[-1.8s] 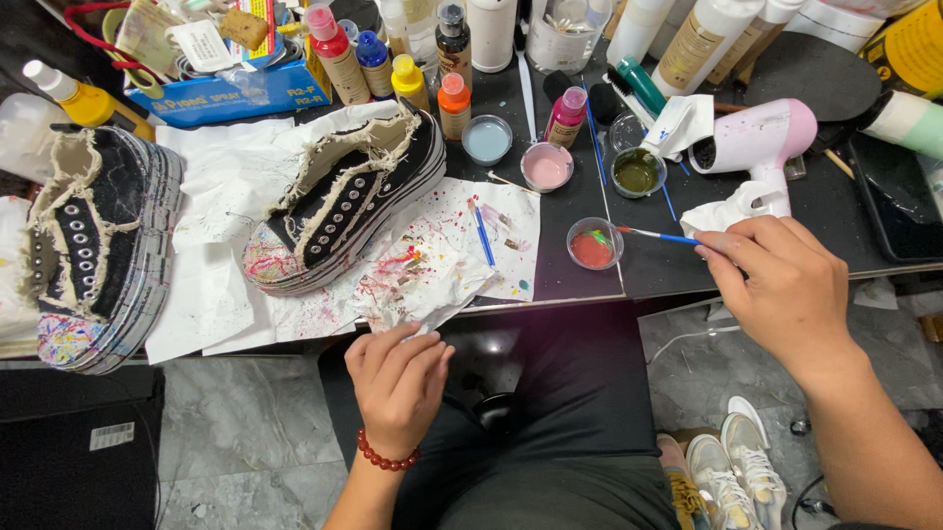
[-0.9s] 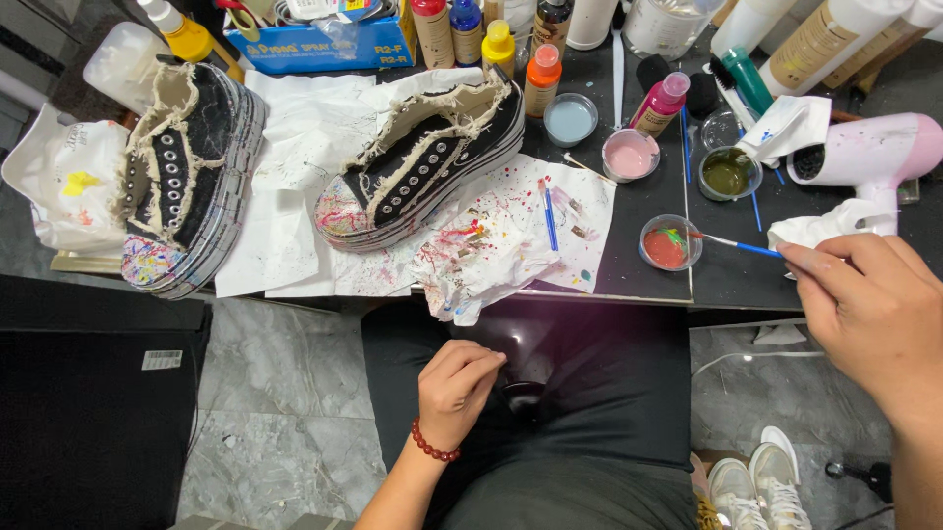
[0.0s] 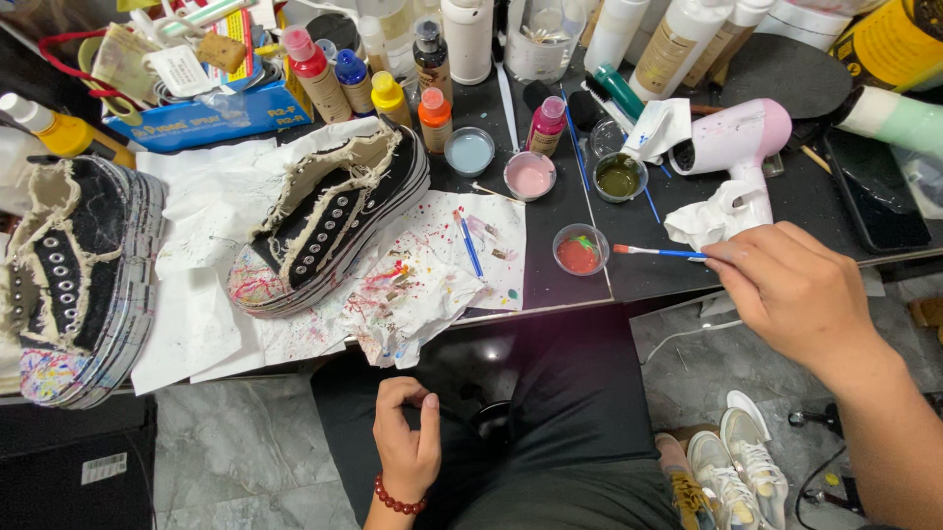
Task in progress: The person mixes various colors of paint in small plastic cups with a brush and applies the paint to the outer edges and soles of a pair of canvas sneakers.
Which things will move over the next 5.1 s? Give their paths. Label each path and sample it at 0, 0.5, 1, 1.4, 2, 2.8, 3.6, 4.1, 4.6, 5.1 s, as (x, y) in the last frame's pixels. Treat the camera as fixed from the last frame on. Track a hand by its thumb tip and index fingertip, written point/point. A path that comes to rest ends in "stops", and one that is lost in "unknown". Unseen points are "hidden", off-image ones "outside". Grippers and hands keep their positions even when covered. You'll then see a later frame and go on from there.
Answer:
blue-handled flat paintbrush: (675, 253) (683, 252) (684, 168) (667, 167) (667, 178) (667, 229) (673, 245) (680, 238) (674, 242) (687, 236)
plastic cup of olive green paint: (619, 178) (619, 178) (619, 178) (619, 178) (608, 178) (609, 226) (615, 241) (612, 237) (615, 234) (620, 233)
left hand: (432, 394)/(419, 389) (451, 383)/(461, 395) (494, 394)/(478, 374) (510, 382)/(497, 357) (594, 201)/(589, 168) (602, 260)/(595, 188) (605, 269)/(602, 204) (599, 267)/(605, 205) (604, 265)/(604, 197) (600, 263)/(609, 196)
right hand: (714, 263)/(712, 251) (712, 269)/(714, 255) (724, 178)/(714, 172) (707, 181)/(707, 177) (707, 195)/(703, 186) (723, 256)/(703, 222) (738, 267)/(721, 240) (742, 265)/(720, 233) (737, 260)/(718, 237) (746, 259)/(733, 241)

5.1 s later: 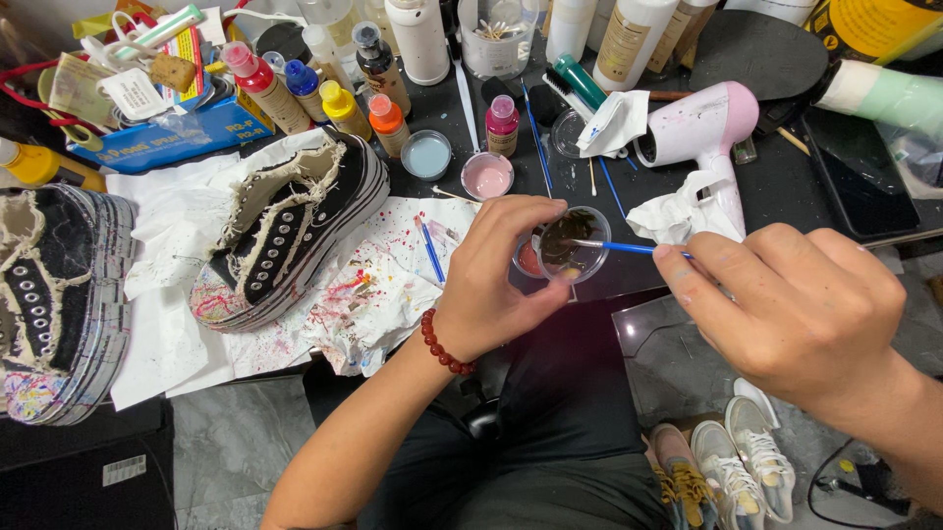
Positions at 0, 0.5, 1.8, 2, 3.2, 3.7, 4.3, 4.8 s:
blue-handled flat paintbrush: (634, 247) (661, 216) (661, 198) (684, 198) (386, 300) (369, 331) (358, 317) (409, 275)
plastic cup of olive green paint: (573, 244) (578, 210) (572, 185) (581, 182) (563, 202) stops
left hand: (559, 273)/(556, 208) (574, 246)/(563, 175) (570, 216)/(564, 148) (571, 211)/(557, 147) (406, 377)/(384, 350) (356, 394)/(339, 339) (387, 400)/(368, 375) (207, 286)/(191, 275)
right hand: (692, 269)/(677, 252) (715, 234)/(710, 225) (686, 208)/(692, 207) (704, 224)/(702, 224) (404, 304)/(403, 299) (394, 333)/(392, 329) (383, 322)/(382, 317) (423, 290)/(425, 284)

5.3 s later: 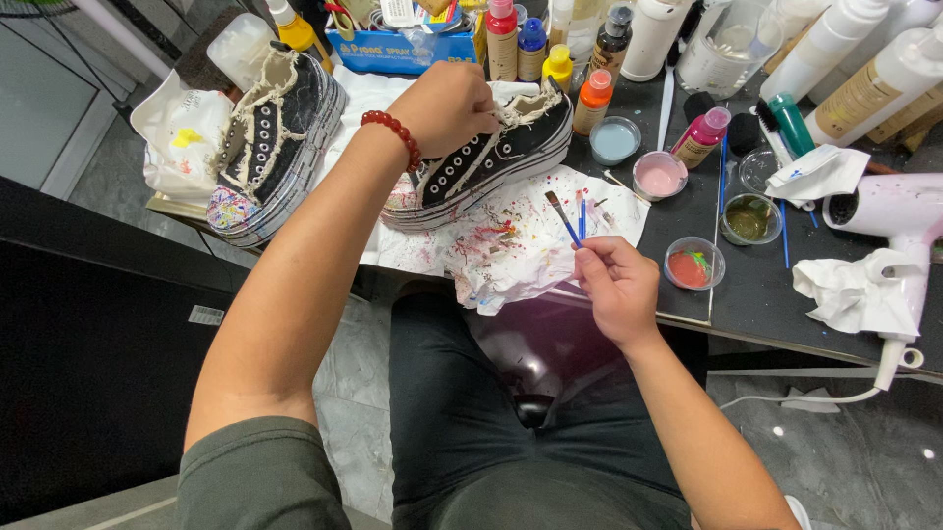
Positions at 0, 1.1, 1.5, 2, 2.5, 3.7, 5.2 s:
blue-handled flat paintbrush: (572, 231) (538, 178) (523, 149) (510, 139) (539, 116) (471, 139) (559, 55)
black canvas sneaker with red-splattered toe: (480, 159) (458, 68) (407, 52) (351, 62) (346, 66) (326, 63) (316, 69)
thin sheet with blue paint smears: hidden (485, 176) (457, 161) (443, 153) (479, 127) (410, 162) (444, 94)
left hand: (495, 124)/(480, 116) (418, 37)/(396, 36) outside/(339, 10) outside/(276, 8) (269, 5)/(260, 18) outside/(242, 6) (268, 8)/(255, 15)
right hand: (583, 254)/(579, 249) (540, 166)/(526, 171) (519, 148)/(513, 151) (514, 142)/(505, 149) (548, 112)/(537, 118) (472, 135)/(463, 146) (572, 42)/(552, 52)

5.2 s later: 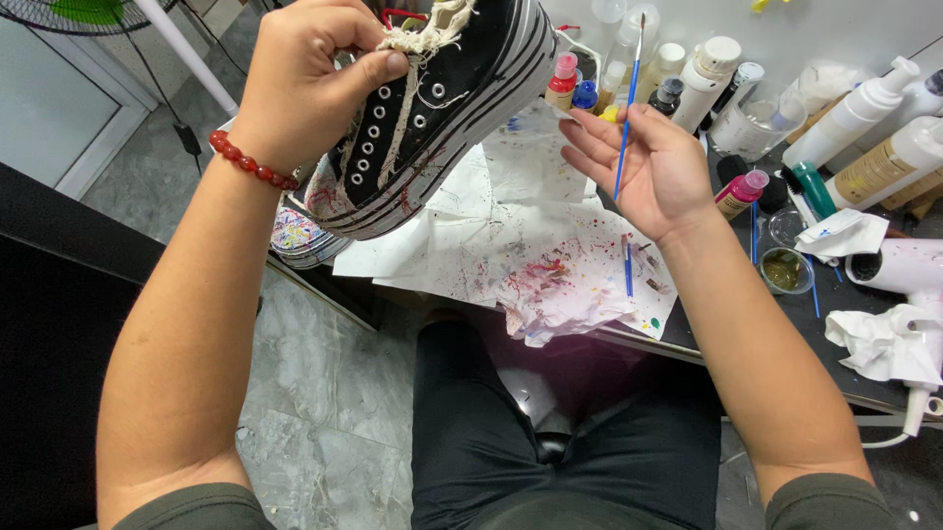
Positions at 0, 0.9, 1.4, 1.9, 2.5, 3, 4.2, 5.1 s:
blue-handled flat paintbrush: (628, 118) (622, 100) (504, 225) (553, 265) (621, 320) (625, 322) (621, 329) (621, 334)
black canvas sneaker with red-splattered toe: (427, 115) (410, 121) (423, 123) (555, 254) (522, 330) (532, 351) (534, 369) (504, 238)
thin sheet with blue paint smears: (533, 144) (553, 119) (490, 196) (521, 192) (575, 186) (575, 186) (575, 186) hidden
left hand: (396, 61)/(381, 65) (375, 60)/(365, 62) (390, 80)/(374, 77) (518, 242)/(523, 234) (461, 390)/(489, 371) (472, 406)/(501, 386) (467, 454)/(527, 425) (501, 182)/(483, 184)
right hand: (640, 108)/(623, 115) (623, 112)/(615, 103) (511, 226)/(501, 226) (602, 242)/(559, 226) (628, 328)/(611, 335) (626, 335)/(607, 340) (621, 344)/(608, 349) (628, 336)/(611, 342)

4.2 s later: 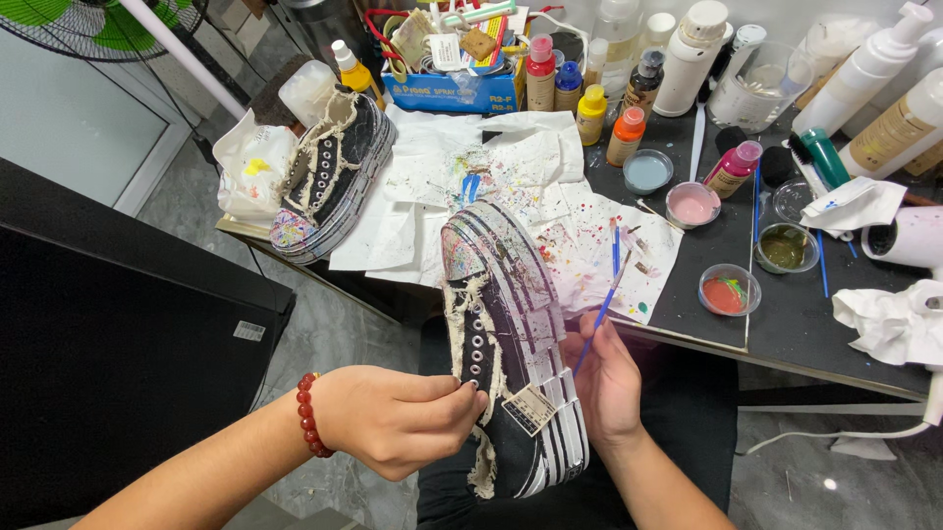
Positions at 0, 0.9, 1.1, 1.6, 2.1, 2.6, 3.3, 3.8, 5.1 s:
blue-handled flat paintbrush: (603, 312) (597, 316) (620, 319) (666, 290) (661, 284) (657, 284) (623, 296) (608, 303) (589, 310)
black canvas sneaker with red-splattered toe: (511, 353) (466, 225) (470, 208) (469, 189) (470, 204) (487, 203) stops
left hand: (426, 432)/(479, 404) (452, 171)/(438, 174) (446, 160)/(433, 166) (456, 141)/(437, 151) (463, 156)/(446, 159) (477, 151)/(460, 141) (499, 354)/(492, 345) (486, 365)/(467, 330) (598, 303)/(603, 329)
right hand: (602, 327)/(590, 333) (605, 318)/(586, 325) (624, 328)/(605, 329) (670, 304)/(659, 301) (668, 298)/(656, 298) (666, 300)/(653, 300) (630, 307)/(625, 302) (613, 315)/(612, 309) (868, 232)/(896, 215)

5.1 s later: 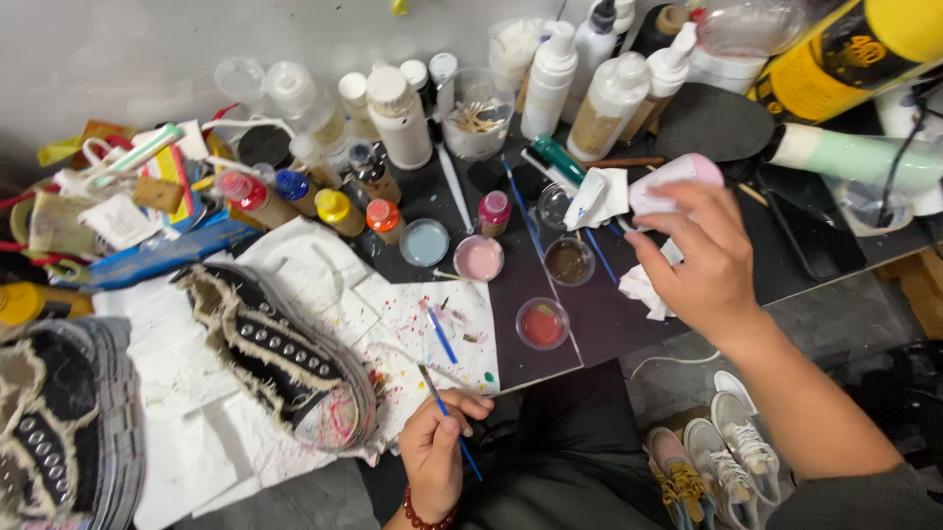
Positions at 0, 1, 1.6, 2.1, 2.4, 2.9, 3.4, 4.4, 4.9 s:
blue-handled flat paintbrush: (448, 421) (415, 484) (436, 489) (451, 487) (457, 482) (461, 483) (458, 497) (463, 487) (461, 485)
magenta paint bottle: (494, 215) (587, 224) (632, 311) (628, 321) (623, 333) (615, 313) (580, 310) (577, 317) (601, 288)
left hand: (451, 415)/(471, 426) (416, 483)/(437, 494) (441, 489)/(453, 504) (457, 488)/(471, 499) (466, 482)/(475, 497) (472, 483)/(480, 497) (462, 498)/(476, 507) (469, 490)/(483, 502) (469, 483)/(482, 495)
right hand: (629, 235)/(642, 217) (602, 233)/(619, 211) (611, 307)/(622, 275) (625, 322)/(629, 298) (629, 319)/(605, 304) (593, 324)/(610, 284) (603, 309)/(573, 285) (596, 316)/(562, 296) (586, 318)/(583, 256)

